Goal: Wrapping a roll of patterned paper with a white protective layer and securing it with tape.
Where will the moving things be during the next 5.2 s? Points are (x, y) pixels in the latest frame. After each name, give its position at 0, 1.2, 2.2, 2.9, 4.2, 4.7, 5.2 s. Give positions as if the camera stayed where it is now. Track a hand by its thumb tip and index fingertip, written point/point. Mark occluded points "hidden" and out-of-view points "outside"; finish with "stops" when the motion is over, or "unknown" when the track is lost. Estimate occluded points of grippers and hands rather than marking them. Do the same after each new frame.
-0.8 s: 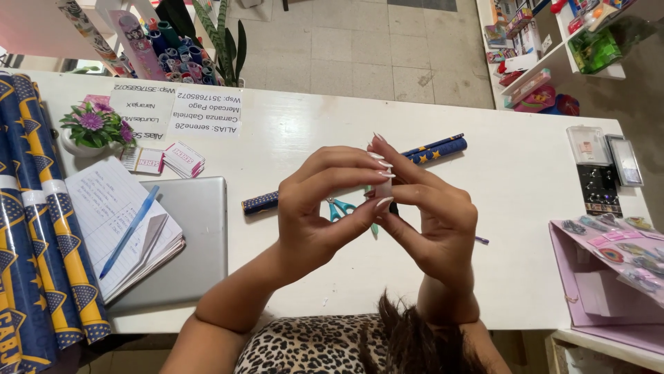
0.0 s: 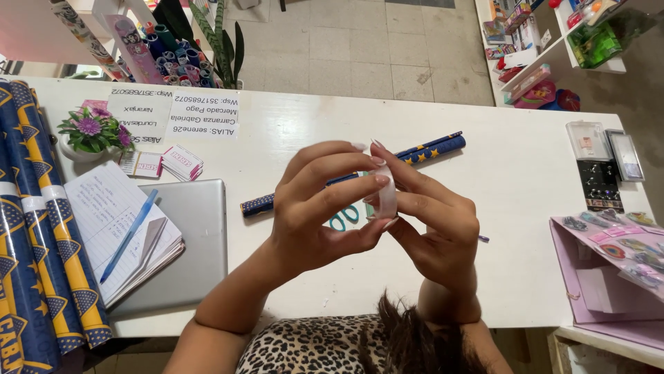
roll of clear tape: (383, 190) (380, 195) (384, 197) (385, 191) (395, 194) stops
left hand: (391, 211)/(383, 180) (391, 223)/(376, 174) (398, 219)/(389, 196) (405, 208)/(376, 165) (400, 206)/(388, 184) (392, 197)/(384, 170) (402, 212)/(391, 164)
right hand: (380, 215)/(372, 196) (382, 221)/(366, 206) (386, 210)/(380, 203) (397, 215)/(384, 203) (411, 213)/(390, 207) (399, 212)/(390, 204) (403, 218)/(386, 195)

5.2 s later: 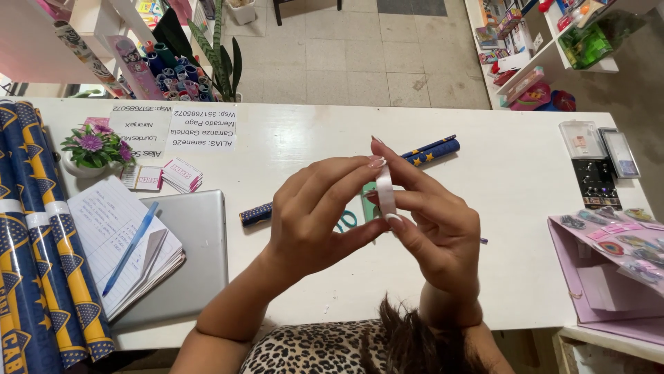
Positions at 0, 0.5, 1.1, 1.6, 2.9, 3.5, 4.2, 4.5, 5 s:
left hand: (390, 213)/(377, 167) (383, 193)/(375, 180) (382, 201)/(374, 172) (385, 198)/(376, 169) (381, 184)/(368, 162) (379, 186)/(365, 165) (376, 191)/(364, 171) (375, 190)/(361, 169) (380, 188)/(366, 170)
right hand: (390, 218)/(374, 197) (388, 213)/(376, 202) (385, 211)/(375, 195) (386, 208)/(374, 195) (399, 196)/(363, 183) (395, 198)/(365, 193) (393, 202)/(366, 199) (392, 203)/(365, 200) (395, 199)/(368, 198)

